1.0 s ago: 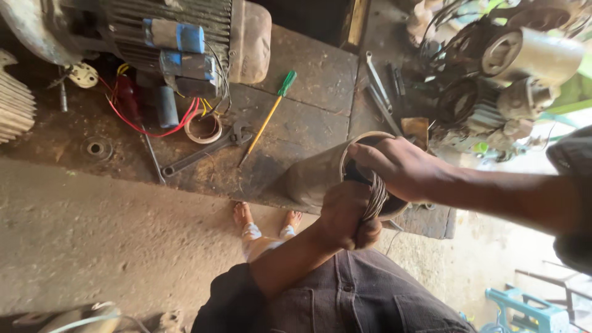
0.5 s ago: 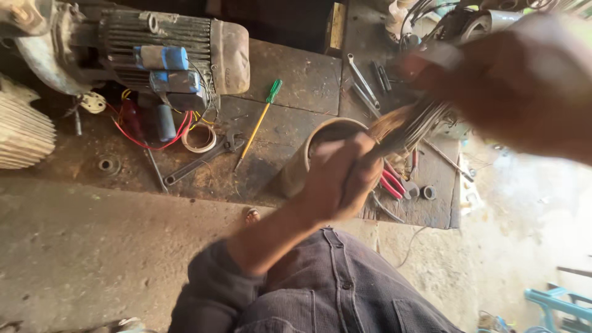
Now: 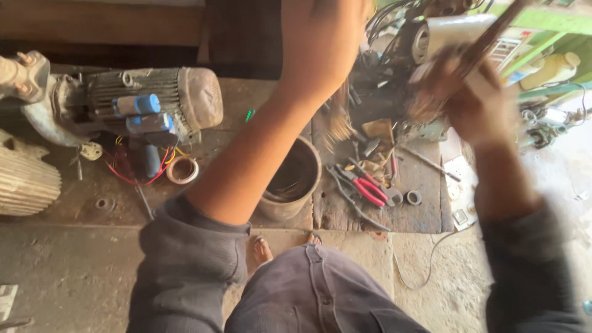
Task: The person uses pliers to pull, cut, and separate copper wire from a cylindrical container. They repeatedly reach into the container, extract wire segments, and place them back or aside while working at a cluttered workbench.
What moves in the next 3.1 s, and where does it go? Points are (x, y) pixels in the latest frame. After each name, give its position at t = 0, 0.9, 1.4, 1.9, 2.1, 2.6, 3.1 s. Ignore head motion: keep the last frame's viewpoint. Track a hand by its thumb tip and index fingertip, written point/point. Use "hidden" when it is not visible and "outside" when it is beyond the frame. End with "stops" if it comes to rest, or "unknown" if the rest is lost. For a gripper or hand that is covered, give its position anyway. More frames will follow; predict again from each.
looped copper wire bundle: (435, 65) (488, 141) (415, 146) (347, 141) (338, 140) (332, 141) (332, 141)
right hand: (447, 63)/(446, 47) (470, 161)/(436, 157) (431, 151)/(413, 161) (363, 169)/(360, 141) (375, 186)/(358, 148) (389, 213)/(378, 159) (372, 193)/(373, 172)

